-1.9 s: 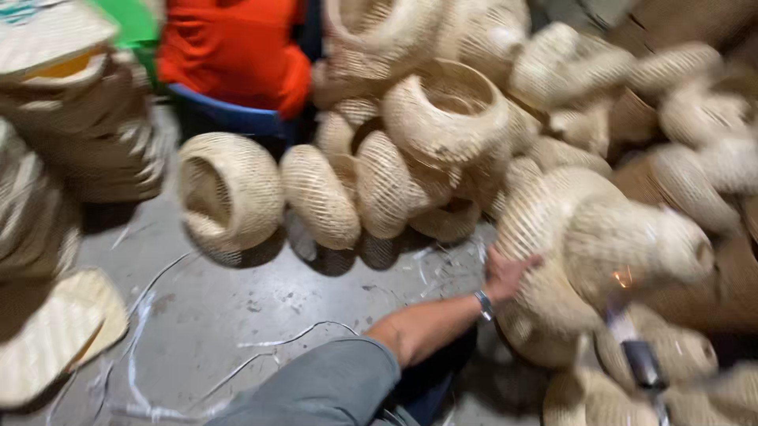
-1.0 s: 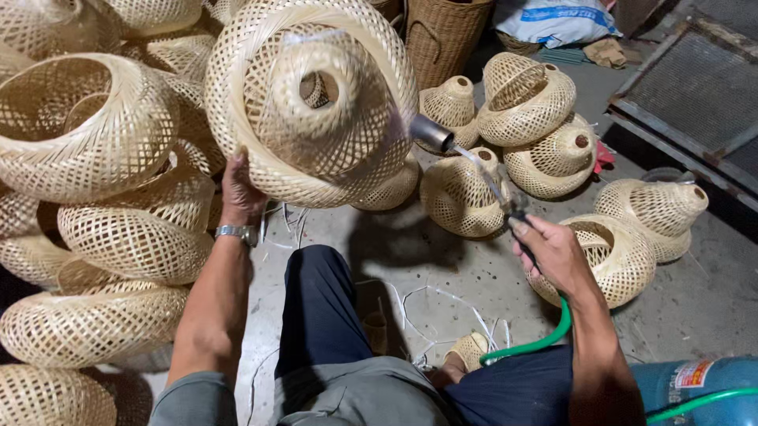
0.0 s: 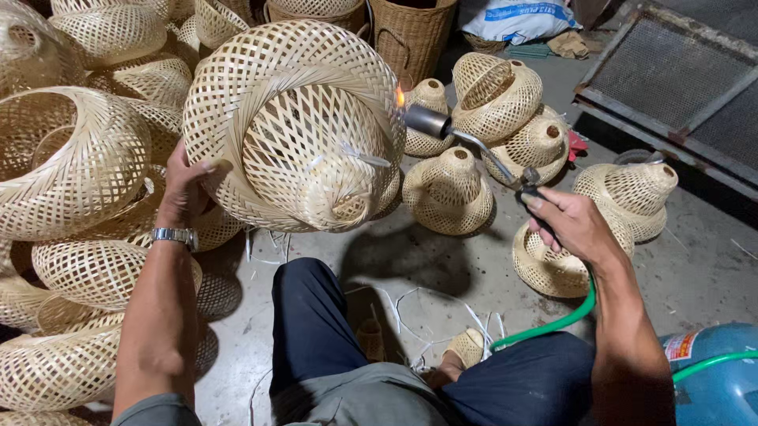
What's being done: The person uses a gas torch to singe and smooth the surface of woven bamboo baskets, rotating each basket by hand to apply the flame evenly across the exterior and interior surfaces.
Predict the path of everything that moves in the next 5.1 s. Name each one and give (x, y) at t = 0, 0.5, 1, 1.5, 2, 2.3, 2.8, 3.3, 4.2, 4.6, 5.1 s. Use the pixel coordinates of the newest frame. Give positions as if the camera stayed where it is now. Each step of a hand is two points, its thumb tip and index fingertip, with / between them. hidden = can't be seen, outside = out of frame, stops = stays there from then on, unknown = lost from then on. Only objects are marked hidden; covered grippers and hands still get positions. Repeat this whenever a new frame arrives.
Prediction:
woven bamboo basket with cone top: (294, 127) (300, 141) (311, 147) (327, 140) (318, 140) (311, 132) (306, 130) (305, 134) (304, 133) (317, 145) (330, 134)
gas torch with green hose: (491, 156) (501, 155) (502, 146) (454, 148) (475, 149) (490, 155) (459, 185) (448, 196) (469, 187) (417, 145) (508, 154)
left hand: (212, 160)/(209, 129) (221, 171)/(210, 121) (254, 182)/(221, 108) (293, 183)/(258, 116) (279, 180)/(243, 130) (249, 174)/(235, 149) (294, 174)/(244, 172) (294, 175)/(246, 176) (260, 188)/(251, 175) (300, 193)/(253, 174) (266, 199)/(266, 178)
right hand: (531, 202)/(523, 213) (543, 194)/(539, 215) (544, 187)/(545, 210) (514, 191)/(506, 190) (533, 187)/(525, 184) (540, 195)/(539, 211) (505, 222)/(502, 231) (489, 230)/(486, 220) (504, 216)/(500, 222) (487, 187)/(485, 172) (547, 197)/(542, 204)

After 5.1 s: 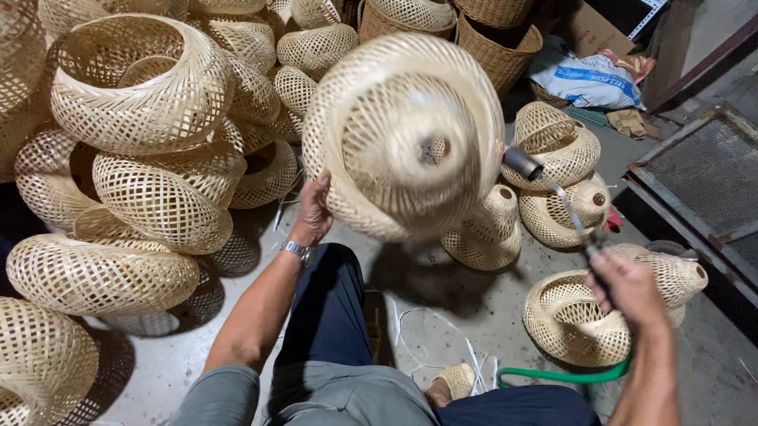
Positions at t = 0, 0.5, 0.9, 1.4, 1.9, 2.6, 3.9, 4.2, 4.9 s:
woven bamboo basket with cone top: (403, 136) (443, 143) (456, 166) (455, 262) (440, 238) (399, 169) (379, 157) (377, 150) (377, 137)
gas torch with green hose: (566, 207) (585, 224) (601, 206) (599, 197) (542, 192) (565, 209) (592, 211) (592, 201) (573, 217)
left hand: (325, 177)/(328, 158) (383, 202)/(359, 168) (410, 243)/(360, 196) (397, 200)/(388, 193) (401, 220)/(395, 199) (342, 175)/(330, 130) (294, 157)/(304, 136) (292, 154)/(305, 137) (295, 156)/(310, 147)
right hand: (593, 260)/(585, 264) (539, 259)/(535, 260) (555, 244)/(551, 239) (548, 255)/(562, 255) (546, 263)/(552, 262) (607, 271)/(608, 261) (648, 274)/(648, 268) (642, 260)/(637, 251) (616, 274)/(608, 266)

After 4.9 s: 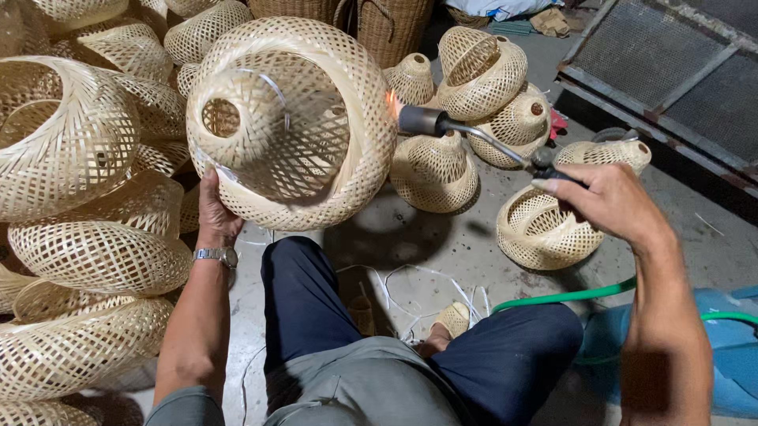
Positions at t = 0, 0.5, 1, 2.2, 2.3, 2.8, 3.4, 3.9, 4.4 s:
woven bamboo basket with cone top: (291, 123) (296, 109) (298, 111) (299, 112) (293, 108) (309, 106) (307, 135) (431, 150) (412, 190)
gas torch with green hose: (497, 144) (464, 187) (461, 166) (480, 153) (479, 152) (429, 122) (473, 149) (501, 155) (522, 161)
left hand: (209, 171)/(226, 155) (236, 165)/(261, 152) (262, 159)/(270, 153) (261, 142)/(223, 132) (262, 141)/(211, 129) (293, 143)/(219, 109) (260, 171)/(231, 141) (302, 188)/(301, 160) (331, 177)/(310, 120)
right hand: (549, 187)/(541, 181) (507, 220)/(504, 217) (491, 212)/(490, 205) (521, 198)/(524, 217) (520, 199)/(524, 216) (480, 172)/(482, 173) (515, 185)/(517, 198) (508, 204)/(498, 198) (502, 208)/(498, 197)

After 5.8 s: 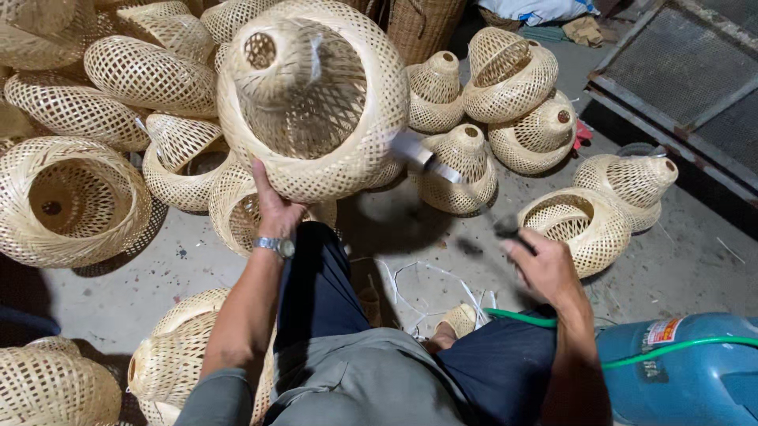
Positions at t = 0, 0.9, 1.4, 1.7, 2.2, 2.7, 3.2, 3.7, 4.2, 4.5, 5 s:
woven bamboo basket with cone top: (313, 101) (429, 189) (424, 203) (394, 160) (364, 142) (351, 133) (341, 127) (332, 115) (345, 107) (337, 106) (379, 124)
gas torch with green hose: (468, 195) (514, 162) (508, 135) (497, 183) (536, 143) (534, 160) (528, 163) (527, 170) (517, 173) (495, 181) (512, 178)
left hand: (252, 162)/(287, 151) (371, 232)/(351, 203) (378, 222)/(357, 196) (355, 189)/(323, 154) (326, 176)/(297, 107) (294, 156)/(264, 98) (268, 148)/(253, 113) (257, 148)/(254, 135) (278, 152)/(272, 147) (279, 161)/(279, 146) (334, 199)/(315, 182)
right hand: (506, 244)/(505, 239) (468, 198)/(478, 197) (488, 197)/(497, 199) (537, 227)/(545, 219) (568, 194)/(579, 185) (575, 204)/(583, 181) (581, 209)/(579, 192) (568, 219)/(570, 208) (542, 225)/(549, 211) (518, 237)/(522, 225) (461, 204)/(469, 213)

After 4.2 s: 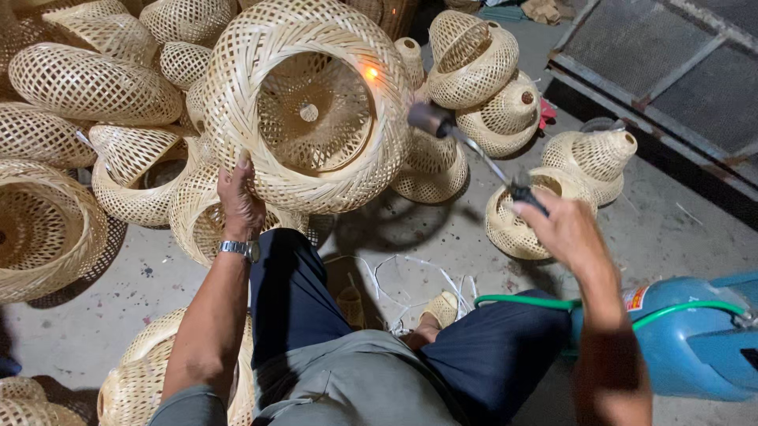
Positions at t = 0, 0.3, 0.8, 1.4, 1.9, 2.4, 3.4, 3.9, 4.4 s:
woven bamboo basket with cone top: (310, 104) (301, 104) (346, 120) (386, 174) (384, 199) (331, 141) (312, 130) (306, 117) (307, 110)
gas torch with green hose: (488, 161) (468, 170) (484, 166) (534, 144) (495, 131) (497, 140) (516, 141) (507, 161) (504, 171)
left hand: (243, 156)/(237, 151) (245, 165)/(243, 149) (306, 201)/(286, 184) (315, 191)/(278, 149) (330, 207)/(300, 168) (291, 187)/(232, 108) (242, 168)/(205, 119) (235, 163)/(226, 149) (242, 162)/(240, 151)
right hand: (516, 211)/(521, 196) (494, 224)/(496, 212) (436, 195)/(445, 203) (466, 191)/(479, 189) (474, 193)/(484, 183) (538, 193)/(535, 193) (560, 186)/(559, 206) (552, 201)/(551, 223) (538, 210)/(537, 227)

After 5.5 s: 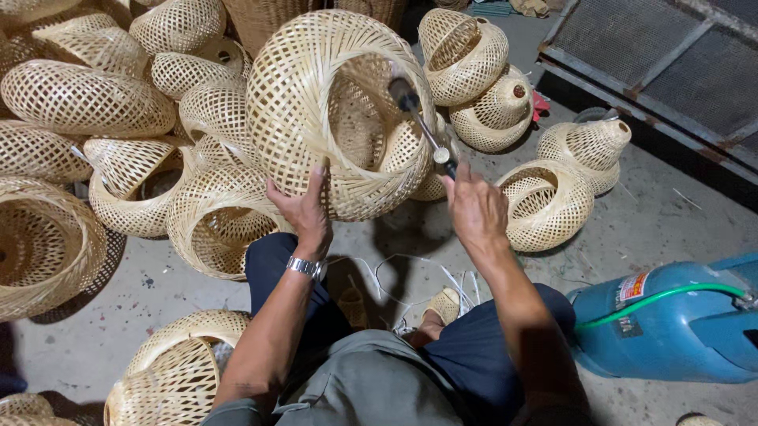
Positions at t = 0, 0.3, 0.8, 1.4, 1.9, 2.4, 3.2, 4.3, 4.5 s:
woven bamboo basket with cone top: (341, 116) (333, 104) (338, 94) (272, 99) (303, 102) (354, 128) (399, 159) (279, 119) (269, 117)
gas torch with green hose: (429, 134) (430, 148) (433, 159) (431, 195) (480, 137) (509, 111) (516, 103) (463, 181) (437, 222)
left hand: (318, 170)/(271, 173) (332, 165)/(259, 157) (310, 161)/(236, 130) (243, 155)/(231, 161) (257, 162)/(236, 159) (306, 194)/(296, 184) (323, 197)/(290, 155) (238, 179)/(241, 160) (230, 179)/(236, 161)
right hand: (441, 178)/(462, 167) (444, 187)/(468, 189) (468, 188)/(476, 177) (470, 236)/(473, 221) (504, 191)/(504, 183) (460, 167)/(475, 180) (490, 152)/(521, 148) (501, 237)/(499, 242) (482, 253)/(479, 250)

